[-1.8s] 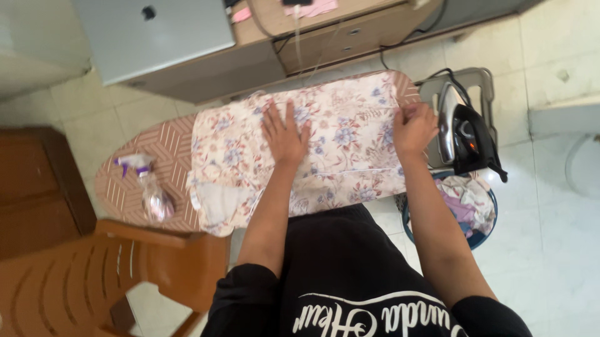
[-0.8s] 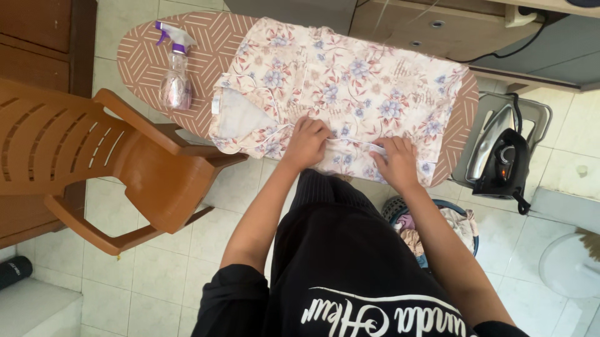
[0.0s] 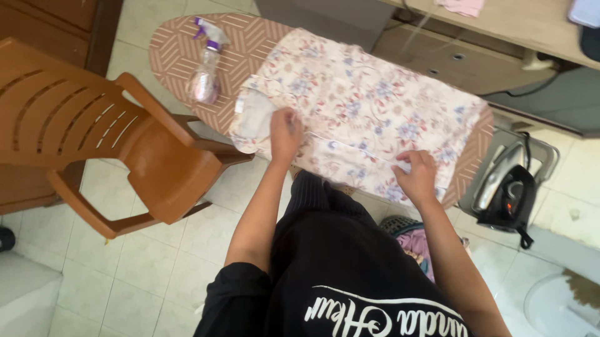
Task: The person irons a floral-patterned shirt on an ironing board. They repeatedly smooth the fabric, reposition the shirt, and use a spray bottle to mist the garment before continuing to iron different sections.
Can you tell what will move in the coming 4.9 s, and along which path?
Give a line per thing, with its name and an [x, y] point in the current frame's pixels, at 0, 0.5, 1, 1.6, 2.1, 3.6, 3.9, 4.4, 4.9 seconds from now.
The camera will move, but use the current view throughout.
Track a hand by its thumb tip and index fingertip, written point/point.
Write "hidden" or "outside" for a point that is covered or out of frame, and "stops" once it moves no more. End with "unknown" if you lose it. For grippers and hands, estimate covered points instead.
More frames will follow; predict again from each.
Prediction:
floral shirt: [358, 116] [376, 119] [379, 111] [377, 111] [382, 113] stops
clear spray bottle with purple nozzle: [207, 70] [207, 70] [207, 70] [207, 70] [224, 63] [392, 194] [403, 211] [428, 234] [426, 184]
left hand: [301, 119]/[295, 112] [288, 96]/[278, 87] [289, 94]/[281, 84] [292, 94]/[283, 88] [240, 90]/[210, 57] [278, 96]/[283, 78] [299, 94]/[307, 77] [312, 90]/[321, 73] [308, 89]/[316, 71]
right hand: [396, 167]/[400, 160] [341, 128]/[349, 106] [325, 60]/[322, 53] [302, 32]/[300, 30] [295, 71]/[296, 58] [386, 164]/[386, 175] [408, 181]/[403, 188] [446, 201]/[435, 212] [434, 148]/[429, 158]

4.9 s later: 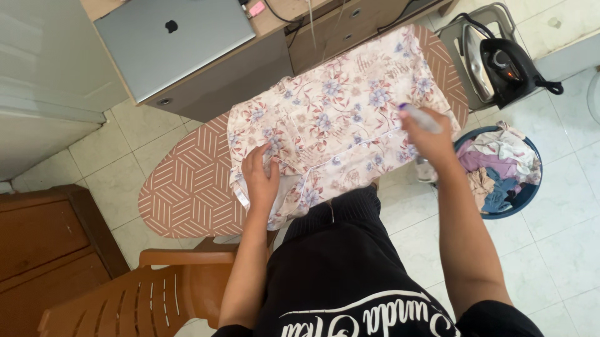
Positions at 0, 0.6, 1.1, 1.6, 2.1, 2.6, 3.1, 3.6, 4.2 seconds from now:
floral shirt: [339, 126] [339, 126] [339, 126] [339, 126] [339, 126] [339, 126] [324, 140] [330, 143] [330, 131]
clear spray bottle with purple nozzle: [424, 145] [293, 165] [196, 190] [200, 200] stops
black and silver iron: [497, 67] [497, 67] [497, 67] [497, 67] [478, 64] [483, 63] [382, 81] [317, 118] [328, 140]
left hand: [274, 161]/[268, 145] [313, 187]/[281, 158] [225, 195]/[186, 199] [240, 171]/[212, 164] [329, 136]/[323, 122] [282, 174]/[271, 171] [259, 193]/[253, 190] [261, 177]/[257, 182] [265, 177]/[258, 179]
right hand: [401, 116]/[404, 123] [277, 132]/[271, 137] [297, 133]/[297, 131] [369, 106]/[366, 101] [492, 61]/[502, 46] [503, 54]/[523, 37] [376, 87]/[390, 68] [303, 135]/[315, 118] [307, 163]/[321, 144]

